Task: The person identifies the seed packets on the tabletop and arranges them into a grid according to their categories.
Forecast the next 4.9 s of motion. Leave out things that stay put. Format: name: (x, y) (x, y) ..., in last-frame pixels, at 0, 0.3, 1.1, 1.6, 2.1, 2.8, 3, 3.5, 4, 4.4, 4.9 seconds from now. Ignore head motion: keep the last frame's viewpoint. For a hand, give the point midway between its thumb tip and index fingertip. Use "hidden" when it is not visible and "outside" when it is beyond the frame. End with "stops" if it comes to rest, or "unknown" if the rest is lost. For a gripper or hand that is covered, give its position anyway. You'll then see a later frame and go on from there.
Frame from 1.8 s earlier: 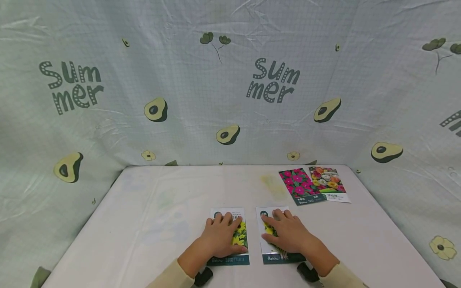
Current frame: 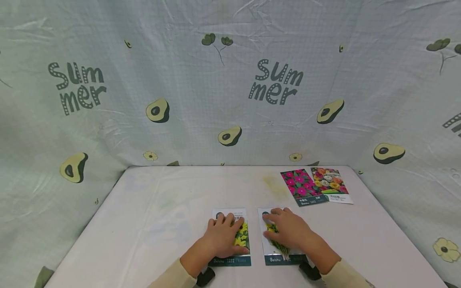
right hand: (260, 227) (261, 222) (262, 231) (262, 233) (261, 232) (270, 209) (275, 203) (284, 193) (289, 187) stops

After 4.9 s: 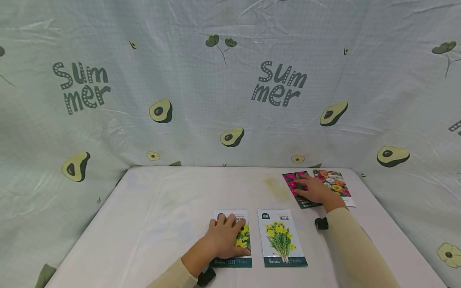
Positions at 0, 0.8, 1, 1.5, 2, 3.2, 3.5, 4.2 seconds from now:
dark green seed packet with magenta flowers: (305, 189) (304, 191) (303, 190) (301, 190) (294, 189) (286, 189) (284, 188) (278, 187)
right hand: (291, 186) (290, 187) (289, 188) (285, 187) (280, 187) (272, 186) (270, 186) (265, 186)

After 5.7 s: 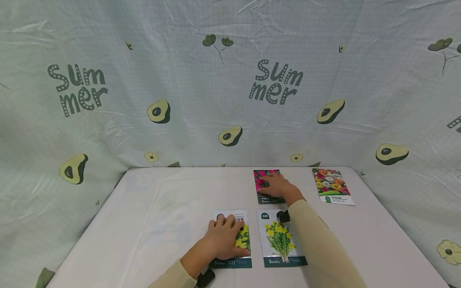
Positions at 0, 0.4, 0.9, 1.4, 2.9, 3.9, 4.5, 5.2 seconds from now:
dark green seed packet with magenta flowers: hidden (268, 186) (265, 185) (261, 184) (256, 185) (250, 185) hidden hidden

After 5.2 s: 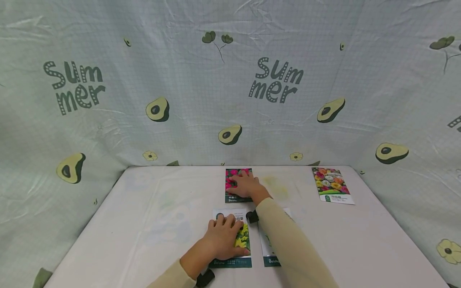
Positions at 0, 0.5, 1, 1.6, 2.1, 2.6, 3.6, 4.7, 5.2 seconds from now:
dark green seed packet with magenta flowers: hidden (237, 185) (235, 185) (231, 185) stops

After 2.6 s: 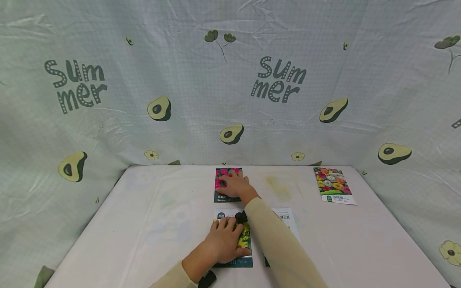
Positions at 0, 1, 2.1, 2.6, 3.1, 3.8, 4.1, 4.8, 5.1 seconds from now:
right hand: (215, 183) (215, 183) (218, 186) (219, 185) (230, 178) (263, 177) (279, 181) (306, 183) (312, 182)

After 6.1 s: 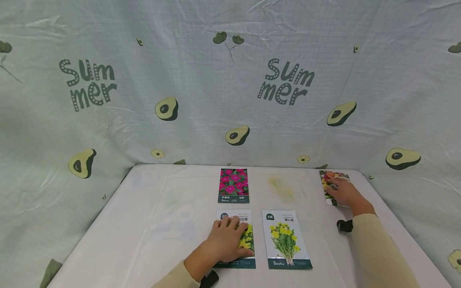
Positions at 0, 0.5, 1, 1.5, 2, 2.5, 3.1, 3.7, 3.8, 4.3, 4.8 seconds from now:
seed packet with multicolored flowers: (341, 189) (340, 191) (339, 191) (338, 191) (335, 193) (333, 193) (330, 194) (326, 195) (325, 195) (323, 195) (320, 195)
right hand: (324, 185) (324, 186) (323, 186) (322, 186) (320, 186) (318, 187) (315, 189) (310, 189) (310, 189) (307, 190) (306, 190)

